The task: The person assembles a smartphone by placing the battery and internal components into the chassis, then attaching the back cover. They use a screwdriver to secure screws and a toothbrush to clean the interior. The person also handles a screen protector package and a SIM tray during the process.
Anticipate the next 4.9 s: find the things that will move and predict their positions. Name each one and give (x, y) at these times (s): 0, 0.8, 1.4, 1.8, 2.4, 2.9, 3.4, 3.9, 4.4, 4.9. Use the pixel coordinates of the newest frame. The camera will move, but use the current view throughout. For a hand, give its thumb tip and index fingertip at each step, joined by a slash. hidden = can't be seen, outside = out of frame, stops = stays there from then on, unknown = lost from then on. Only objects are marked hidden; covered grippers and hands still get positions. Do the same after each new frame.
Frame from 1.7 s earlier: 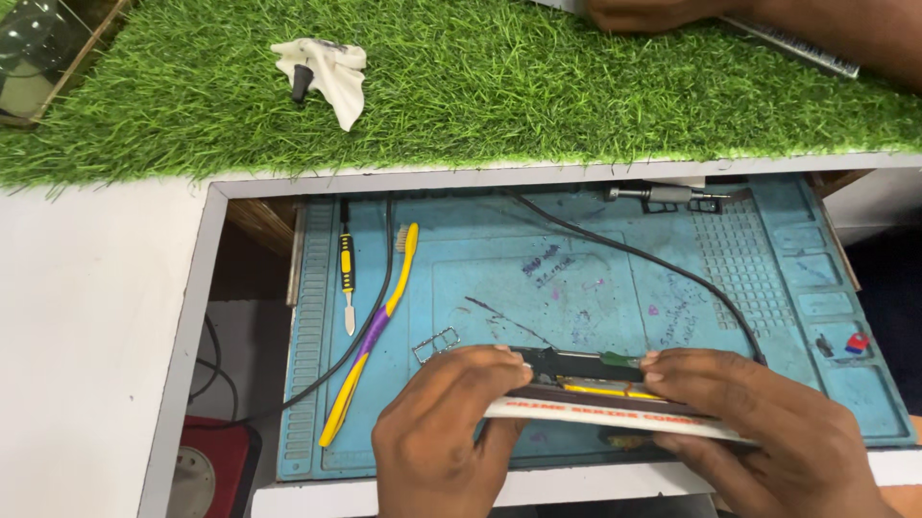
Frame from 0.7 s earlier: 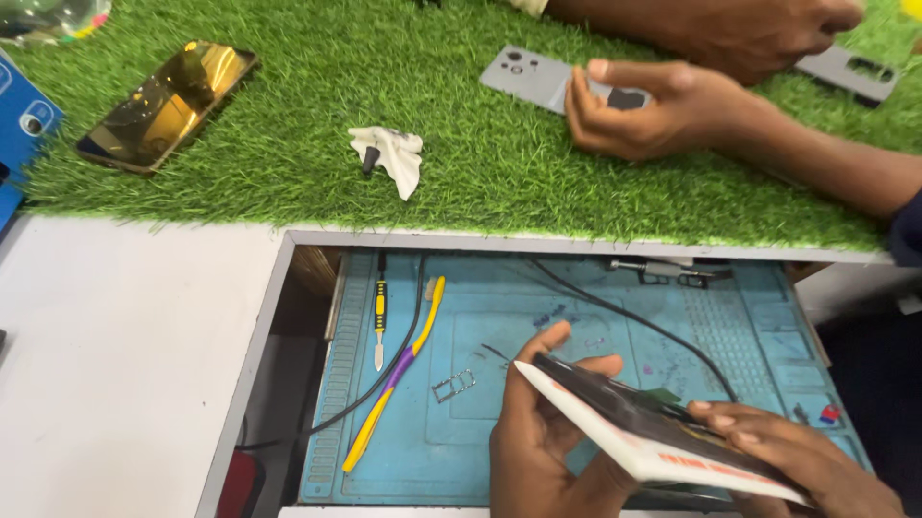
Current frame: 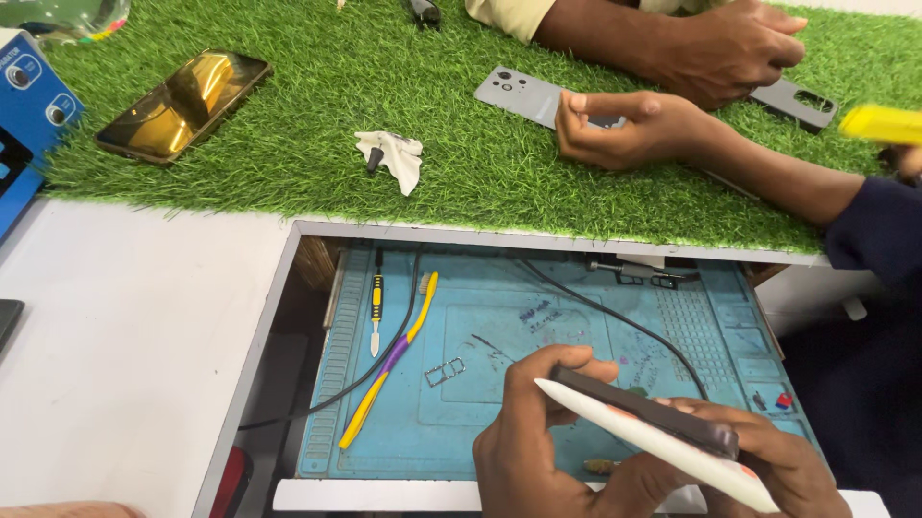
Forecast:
black smartphone with printed screen film: (644, 411) (607, 349) (626, 400) (631, 454) (588, 401) (586, 405) (600, 407) (618, 432) (642, 431) (644, 436)
white and orange screen package: (655, 446) (582, 381) (467, 336) (451, 375) stops
left hand: (682, 458)/(580, 357) (605, 367)/(505, 279) (534, 341)/(500, 273) (573, 387)/(576, 365) (478, 341)/(503, 321) (478, 358)/(489, 329) (498, 367)/(513, 339) (534, 367)/(563, 356) (541, 383)/(569, 363) (574, 403)/(562, 385)
right hand: (716, 475)/(717, 433) (675, 377)/(613, 350) (686, 448)/(647, 399) (690, 491)/(644, 447) (698, 467)/(643, 429) (694, 461)/(645, 440) (700, 449)/(660, 434) (714, 450)/(681, 436) (711, 453)/(697, 428) (712, 458)/(716, 436)

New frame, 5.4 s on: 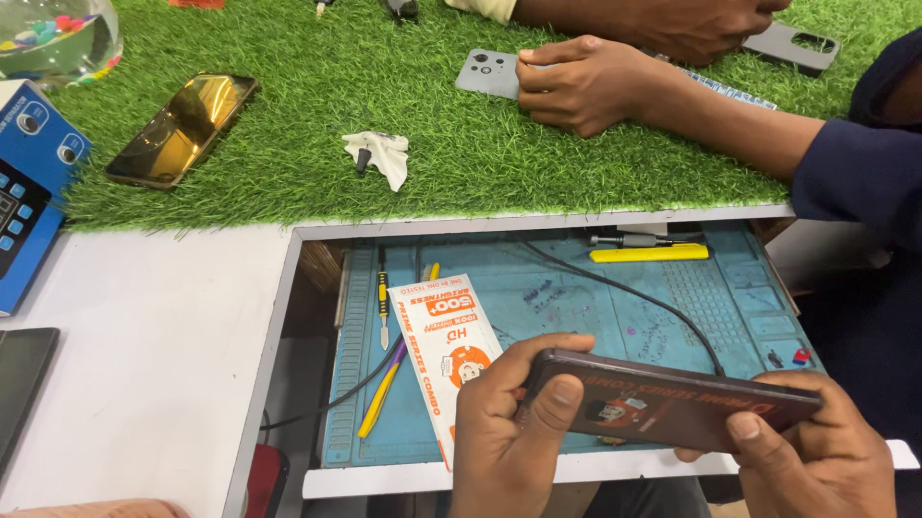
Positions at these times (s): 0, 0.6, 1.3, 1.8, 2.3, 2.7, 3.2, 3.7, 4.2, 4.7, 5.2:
black smartphone with printed screen film: (666, 403) (660, 401) (644, 376) (734, 341) (828, 336) (824, 340) (827, 351) (839, 356) (849, 361) (839, 366) (828, 364)
white and orange screen package: (452, 360) (452, 360) (452, 360) (452, 360) (452, 360) (452, 360) (478, 370) (512, 329) (470, 333) (470, 333) (478, 339)
metal tweezers: hidden hidden (664, 440) (664, 440) (670, 421) (400, 336) (387, 328) stops
left hand: (574, 378)/(585, 350) (556, 361)/(578, 348) (585, 406)/(504, 297) (615, 432)/(575, 305) (603, 430)/(608, 423) (405, 369)/(383, 377) (443, 378)/(389, 336) (484, 352)/(486, 333) (599, 410)/(602, 405) (607, 371)/(592, 351) (505, 359)/(536, 278)
right hand: (743, 416)/(741, 392) (732, 421)/(734, 391) (734, 391)/(707, 374) (834, 371)/(805, 347) outside/(903, 377) (865, 413)/(865, 392) outside/(892, 391) outside/(919, 401) outside/(909, 408) outside/(904, 404) outside/(898, 407)

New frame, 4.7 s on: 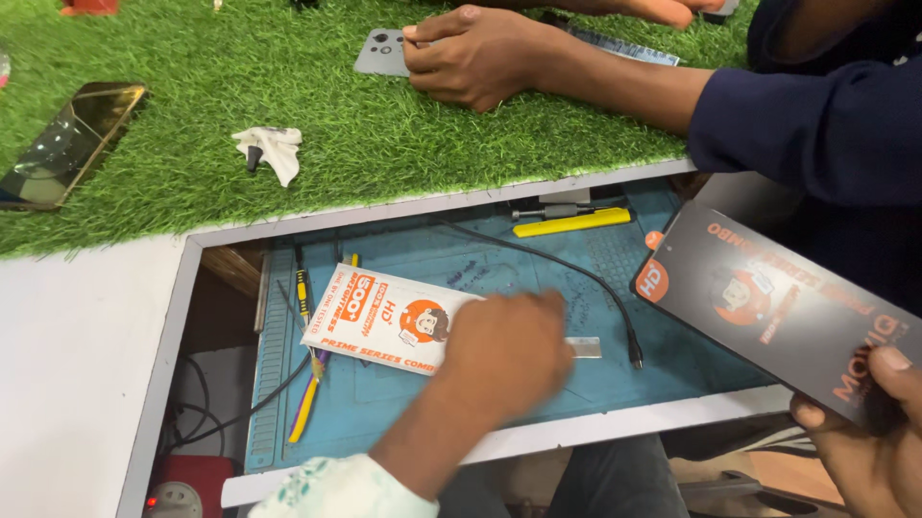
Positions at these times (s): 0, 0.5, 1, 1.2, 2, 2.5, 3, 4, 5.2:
black smartphone with printed screen film: (778, 312) (767, 312) (785, 310) (744, 308) (580, 323) (612, 298) (542, 325) (525, 341) (538, 434)
white and orange screen package: (403, 322) (413, 326) (501, 344) (513, 352) (523, 349) (512, 351) (526, 473) stops
gray precision screwdriver: (556, 211) (556, 211) (556, 211) (556, 211) (556, 211) (556, 211) (556, 211) (556, 211) (576, 253)
drawer with blue repair mat: (501, 331) (501, 331) (501, 331) (501, 331) (501, 331) (501, 331) (501, 331) (487, 317) (503, 388)
left hand: (549, 343)/(535, 325) (445, 343)/(470, 257) (519, 324)/(529, 289) (519, 314)/(526, 267) (475, 342)/(469, 322) (485, 413)/(442, 304) (476, 405)/(434, 268) (468, 410)/(455, 261) (513, 462)/(460, 341)
right hand: (880, 357)/(840, 342) (871, 350)/(833, 346) (878, 357)/(833, 343) (847, 335)/(821, 322) (656, 343)/(650, 310) (680, 318)/(670, 290) (622, 336)/(595, 321) (587, 381)/(552, 318) (594, 255)/(581, 242)

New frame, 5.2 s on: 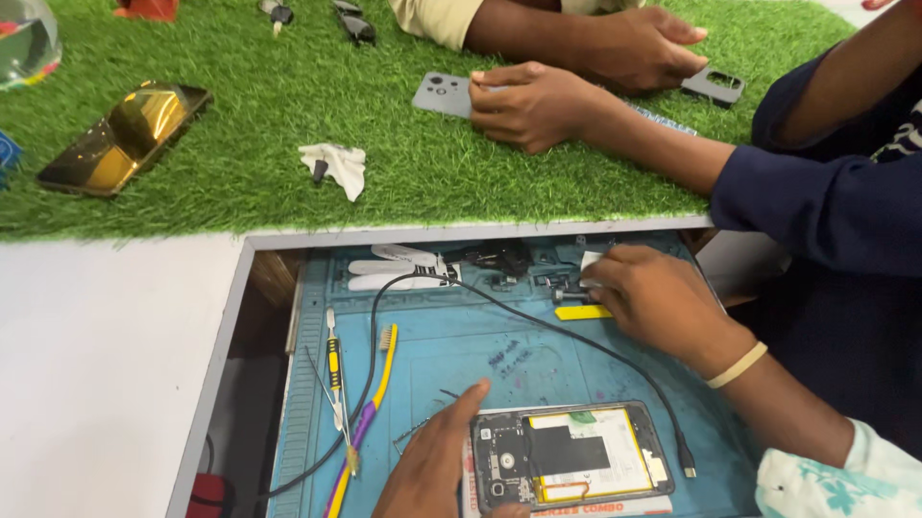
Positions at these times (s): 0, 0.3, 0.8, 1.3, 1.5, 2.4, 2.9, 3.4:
gray precision screwdriver: (583, 295) (587, 299) (613, 268) (601, 307) (623, 357) (610, 372) (559, 394) (552, 412)
left hand: (522, 495)/(474, 370) (472, 364)/(468, 370) (458, 317)/(452, 319) (478, 328)/(468, 323) (497, 393)/(485, 389) (531, 403)/(510, 393) (495, 450)/(507, 417) (511, 505)/(513, 420)
right hand: (601, 298)/(590, 285) (608, 309)/(603, 290) (613, 285)/(627, 213) (606, 323)/(644, 249) (611, 382)/(631, 325) (598, 404)/(677, 353) (556, 419)/(606, 381) (547, 438)/(583, 397)

